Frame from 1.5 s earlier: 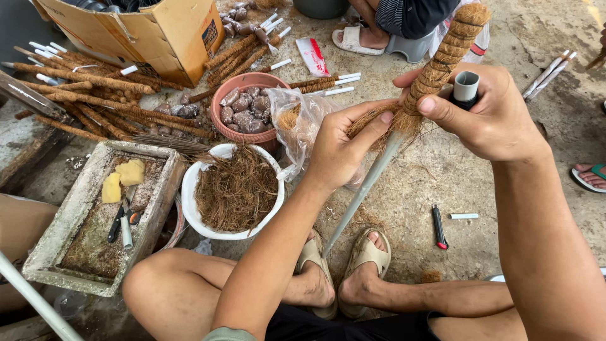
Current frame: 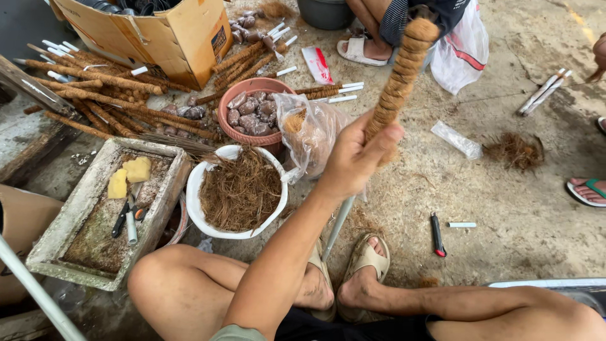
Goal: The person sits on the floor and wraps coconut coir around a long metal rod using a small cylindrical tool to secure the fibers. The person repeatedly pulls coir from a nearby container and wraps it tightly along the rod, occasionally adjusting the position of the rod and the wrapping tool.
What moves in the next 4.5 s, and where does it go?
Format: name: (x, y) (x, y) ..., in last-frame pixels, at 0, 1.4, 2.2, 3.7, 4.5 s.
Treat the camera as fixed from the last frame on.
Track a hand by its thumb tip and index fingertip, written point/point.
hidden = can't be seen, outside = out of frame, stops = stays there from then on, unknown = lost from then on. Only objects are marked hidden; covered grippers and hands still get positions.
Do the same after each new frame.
coir-wrapped grey rod: (381, 121) (435, 80) (495, 233) (411, 119) (422, 106)
small grey tube spool of black thread: hidden (466, 236) (497, 104) (533, 133) (405, 218)
left hand: (394, 134)/(401, 136) (449, 83)/(442, 77) (494, 245)/(495, 218) (421, 130)/(407, 151) (436, 109)/(427, 128)
right hand: (491, 97)/(508, 92) (465, 238)/(455, 224) (493, 123)/(512, 124) (495, 133)/(526, 161) (413, 207)/(419, 200)

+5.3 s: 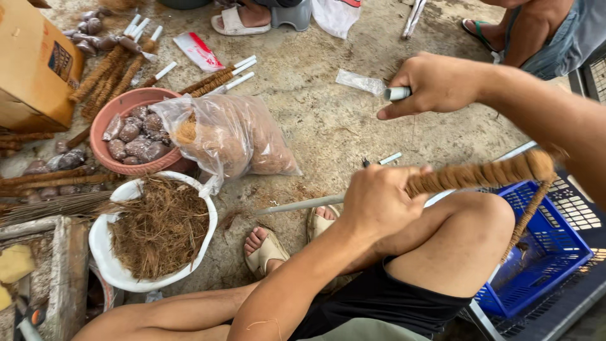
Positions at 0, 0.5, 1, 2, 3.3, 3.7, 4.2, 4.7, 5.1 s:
coir-wrapped grey rod: (431, 182) (343, 98) (337, 95) (477, 97) (343, 107) (330, 108) (329, 112) (319, 121) (326, 121)
small grey tube spool of black thread: (400, 94) (422, 82) (440, 112) (312, 159) (399, 88) (402, 93) (388, 85) (389, 102) (398, 127)
left hand: (431, 194)/(428, 171) (363, 108)/(354, 131) (354, 98)/(348, 126) (424, 156)/(415, 150) (358, 110)/(354, 134) (351, 111)/(340, 140) (350, 107)/(341, 140) (344, 136)/(330, 152) (347, 131)/(344, 142)
right hand: (380, 118)/(417, 110) (403, 76)/(388, 92) (418, 120)/(416, 140) (326, 162)/(337, 147) (383, 80)/(374, 96) (386, 91)/(383, 111) (369, 84)/(365, 103) (367, 108)/(359, 125) (368, 134)/(366, 138)

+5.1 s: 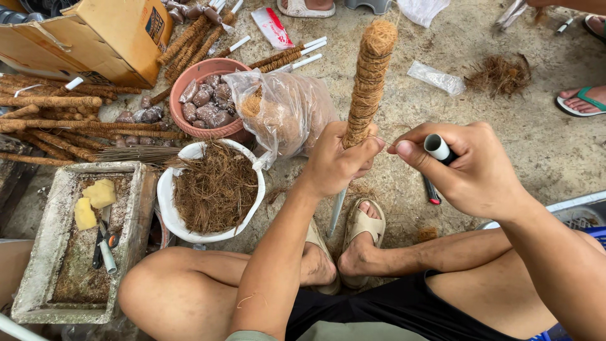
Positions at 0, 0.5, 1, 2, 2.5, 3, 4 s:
coir-wrapped grey rod: (359, 128) (375, 117) (405, 101) (393, 114) (391, 125) (404, 148) (385, 117)
small grey tube spool of black thread: (438, 149) (443, 148) (444, 97) (426, 96) (435, 110) (436, 88) (430, 119)
left hand: (380, 142)/(375, 153) (397, 120)/(383, 146) (420, 122)/(422, 121) (354, 124)/(379, 106) (391, 152)/(407, 125) (401, 166)/(417, 164) (357, 162)/(368, 136)
right hand: (401, 150)/(399, 153) (409, 145)/(415, 150) (392, 111)/(416, 93) (385, 108)/(403, 103) (398, 138)/(396, 113) (437, 125)/(425, 120) (382, 137)/(426, 144)

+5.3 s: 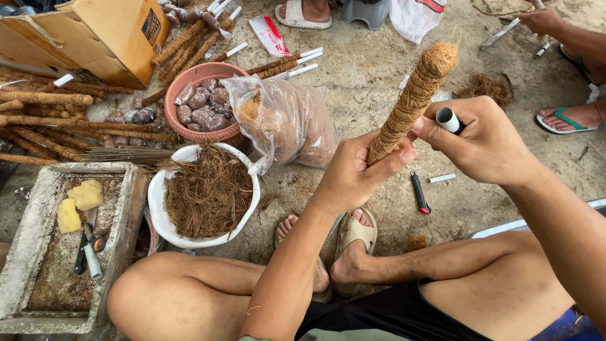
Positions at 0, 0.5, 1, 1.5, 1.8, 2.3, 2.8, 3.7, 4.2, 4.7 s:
coir-wrapped grey rod: (388, 137) (386, 136) (367, 129) (379, 133) (419, 131) (461, 225) (417, 131) (367, 99) (464, 125) (456, 218)
small grey tube spool of black thread: (450, 120) (446, 116) (439, 131) (386, 207) (392, 194) (400, 175) (427, 93) (419, 178) (425, 160) (430, 146)
left hand: (412, 158)/(412, 157) (409, 144)/(400, 160) (385, 130)/(378, 155) (393, 134)/(383, 158) (420, 152)/(409, 157) (468, 231)/(474, 212) (431, 137)/(421, 152) (387, 89)/(372, 130) (449, 148)/(431, 164) (464, 207)/(449, 213)
right hand: (419, 126)/(426, 140) (411, 120)/(422, 138) (402, 133)/(436, 158) (413, 202)/(412, 197) (394, 196)/(396, 194) (400, 193)/(404, 174) (407, 106)/(426, 121) (396, 188)/(425, 198) (371, 153)/(379, 149) (413, 163)/(443, 162)

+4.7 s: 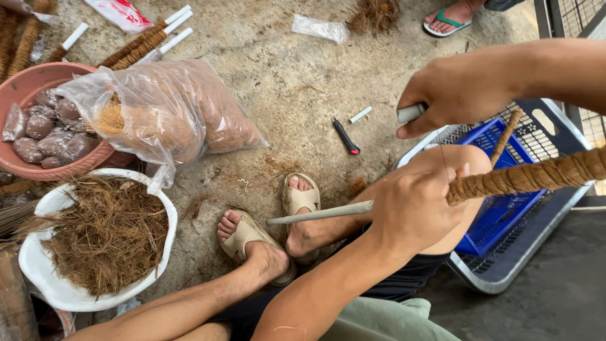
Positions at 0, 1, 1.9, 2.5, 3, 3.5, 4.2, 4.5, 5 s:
coir-wrapped grey rod: (469, 188) (397, 92) (421, 165) (367, 123) (334, 94) (341, 78) (407, 96) (534, 83) (467, 209)
small grey tube spool of black thread: (411, 114) (366, 52) (289, 171) (361, 65) (391, 51) (393, 139) (357, 166) (373, 169) (401, 173)
left hand: (477, 175)/(457, 182) (392, 119)/(393, 127) (419, 190)/(422, 152) (378, 157)/(384, 118) (354, 120)/(350, 112) (357, 96)/(342, 87) (406, 133)/(398, 125) (436, 165)/(430, 146) (469, 229)/(447, 200)
right hand: (400, 139)/(428, 127) (346, 58)/(348, 78) (303, 215)/(327, 181) (339, 70)/(334, 91) (374, 49)/(364, 74) (382, 154)/(397, 141) (397, 156)/(415, 150) (409, 164)/(392, 149) (401, 200)/(424, 187)

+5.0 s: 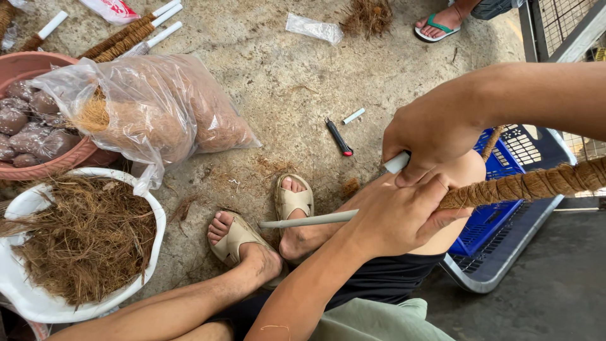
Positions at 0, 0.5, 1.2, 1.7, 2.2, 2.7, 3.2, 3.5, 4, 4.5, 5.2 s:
coir-wrapped grey rod: (464, 196) (412, 162) (308, 91) (336, 79) (426, 168) (422, 210) (340, 123) (311, 88) (283, 79) (406, 90) (437, 207)
small grey tube spool of black thread: (398, 162) (367, 123) (383, 92) (345, 136) (314, 173) (358, 141) (330, 80) (349, 66) (373, 131) (304, 192) (363, 143)
left hand: (467, 215)/(443, 188) (406, 187)/(392, 164) (311, 115)/(309, 108) (341, 97)/(328, 89) (425, 184)/(422, 156) (419, 226)/(395, 205) (327, 154)/(340, 142) (303, 126)/(314, 113) (293, 100)/(298, 93) (396, 144)/(387, 123) (429, 220)/(406, 198)
right hand: (399, 188)/(420, 176) (360, 147)/(376, 157) (377, 97)/(367, 122) (351, 168)/(348, 156) (352, 173)/(349, 155) (341, 168)/(376, 163) (319, 88)/(330, 100) (338, 66)/(343, 87) (349, 152)/(368, 156) (336, 172)/(334, 157) (351, 171)/(387, 160)

